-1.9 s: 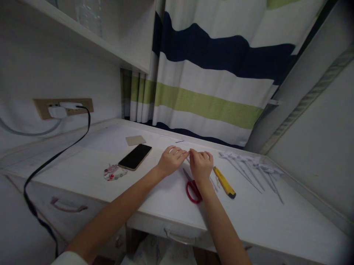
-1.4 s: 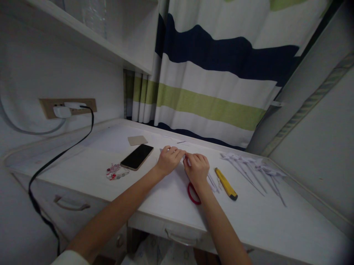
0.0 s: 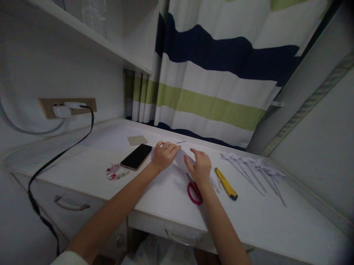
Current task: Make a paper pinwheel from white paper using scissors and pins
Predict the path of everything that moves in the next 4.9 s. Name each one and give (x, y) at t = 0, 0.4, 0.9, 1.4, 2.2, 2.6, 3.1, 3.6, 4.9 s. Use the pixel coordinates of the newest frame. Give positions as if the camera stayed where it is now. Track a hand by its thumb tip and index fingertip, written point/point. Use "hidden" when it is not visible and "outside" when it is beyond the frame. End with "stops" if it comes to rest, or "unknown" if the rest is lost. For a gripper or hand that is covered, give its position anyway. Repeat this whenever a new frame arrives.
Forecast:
white paper sheet: (182, 155) (184, 156) (183, 151) (181, 146) (190, 157) (187, 152) (185, 153) (185, 150) (182, 151)
left hand: (178, 150)/(180, 148) (181, 153)/(182, 153) (178, 150)/(178, 150) (168, 142)/(169, 143) (180, 158)/(181, 154) (177, 151)/(178, 150) unknown
right hand: (188, 156)/(192, 150) (186, 157)/(187, 154) (190, 155)/(192, 152) (197, 154)/(198, 151) (204, 151)/(203, 150) (200, 152)/(199, 151) (194, 153)/(196, 149) (177, 166)/(194, 145) unknown

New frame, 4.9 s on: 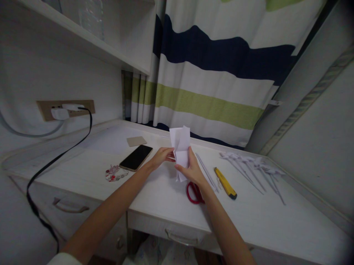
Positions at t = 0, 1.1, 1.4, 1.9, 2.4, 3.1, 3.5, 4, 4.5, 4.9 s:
white paper sheet: (181, 151) (180, 146) (176, 150) (176, 171) (172, 185) (167, 191) (165, 194) (161, 195) stops
left hand: (175, 149)/(178, 150) (161, 140)/(161, 139) (163, 143)/(158, 130) (175, 145)/(175, 143) (178, 156)/(178, 154) (175, 161)/(175, 160) (173, 163)/(173, 162) (171, 163)/(170, 161) (170, 163)/(168, 162) (165, 169)/(165, 166)

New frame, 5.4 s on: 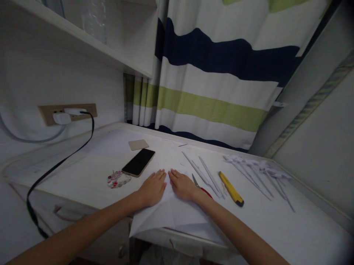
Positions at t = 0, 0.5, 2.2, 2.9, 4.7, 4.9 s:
left hand: (166, 184)/(167, 175) (165, 184)/(167, 176) (175, 184)/(176, 175) (175, 185)/(176, 175) (172, 184)/(172, 175) (172, 184)/(172, 175)
right hand: (170, 184)/(166, 175) (166, 183)/(166, 173) (175, 183)/(176, 173) stops

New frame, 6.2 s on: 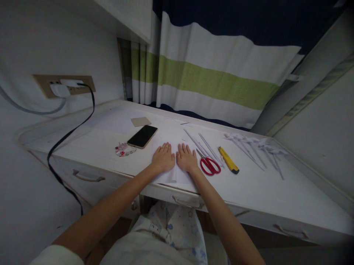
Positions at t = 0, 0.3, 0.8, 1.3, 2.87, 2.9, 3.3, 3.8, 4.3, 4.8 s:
white paper sheet: (175, 166) (175, 167) (176, 166) (176, 166) (175, 159) (175, 159) (175, 159) (165, 149) (163, 150) (166, 158)
white paper half sheet: hidden hidden hidden hidden hidden hidden hidden (188, 151) (194, 146) (191, 137)
red-handled scissors: (207, 163) (207, 163) (207, 163) (207, 163) (207, 163) (207, 163) (207, 163) (207, 163) (214, 163) (220, 158)
right hand: (176, 156)/(178, 147) (177, 156)/(179, 148) (177, 156)/(179, 148) (177, 155)/(180, 147) (176, 157)/(178, 149) (176, 157)/(178, 149) (175, 158)/(178, 149) (179, 158)/(182, 150) (182, 157)/(185, 148) (184, 148)/(185, 144)

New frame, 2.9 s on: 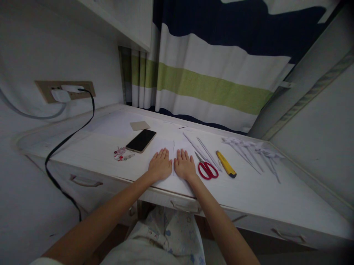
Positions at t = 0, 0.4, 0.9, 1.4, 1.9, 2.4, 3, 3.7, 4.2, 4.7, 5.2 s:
white paper sheet: (173, 163) (173, 163) (164, 153) (162, 154) (165, 162) (165, 160) (168, 160) (180, 142) (183, 149) (179, 154) (176, 158)
white paper half sheet: hidden hidden (186, 157) (193, 151) (190, 138) (194, 134) stops
red-handled scissors: (205, 167) (205, 167) (205, 167) (211, 167) (216, 164) stops
left hand: (172, 162)/(171, 154) (173, 163)/(171, 154) (172, 163)/(170, 154) (173, 162)/(169, 152) (162, 151)/(165, 146) (162, 163)/(161, 149) (169, 158)/(166, 144) (176, 140)/(178, 139) (175, 141)/(178, 142) (176, 142)/(179, 142) (171, 134)/(177, 138)
right hand: (174, 161)/(176, 153) (174, 162)/(176, 153) (177, 163)/(180, 154) (180, 161)/(183, 152) (183, 152)/(184, 148) (169, 158)/(175, 155) (176, 148)/(176, 146) (192, 140)/(191, 138) (192, 141)/(190, 139) (188, 142)/(187, 140) (181, 149)/(179, 143)

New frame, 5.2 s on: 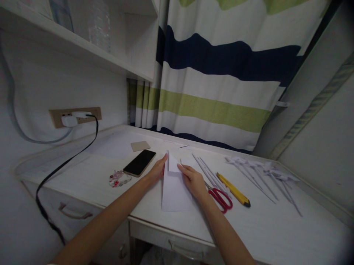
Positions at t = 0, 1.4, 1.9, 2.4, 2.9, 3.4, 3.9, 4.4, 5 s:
white paper sheet: (175, 184) (176, 193) (176, 200) (176, 207) (176, 209) (175, 209) (174, 210) (174, 206) (173, 209)
left hand: (170, 157)/(176, 160) (176, 167)/(177, 168) (179, 173)/(179, 175) (183, 178)/(183, 181) (185, 180)/(185, 181) (185, 179)/(185, 181) (184, 179)/(185, 181) (181, 176)/(181, 177) (181, 177)/(182, 179)
right hand: (181, 174)/(179, 166) (179, 174)/(178, 174) (182, 168)/(181, 167) (184, 167)/(182, 166) (186, 166)/(183, 165) (187, 165)/(185, 164) (186, 165)/(184, 164) (182, 169)/(180, 171) (183, 167)/(181, 167)

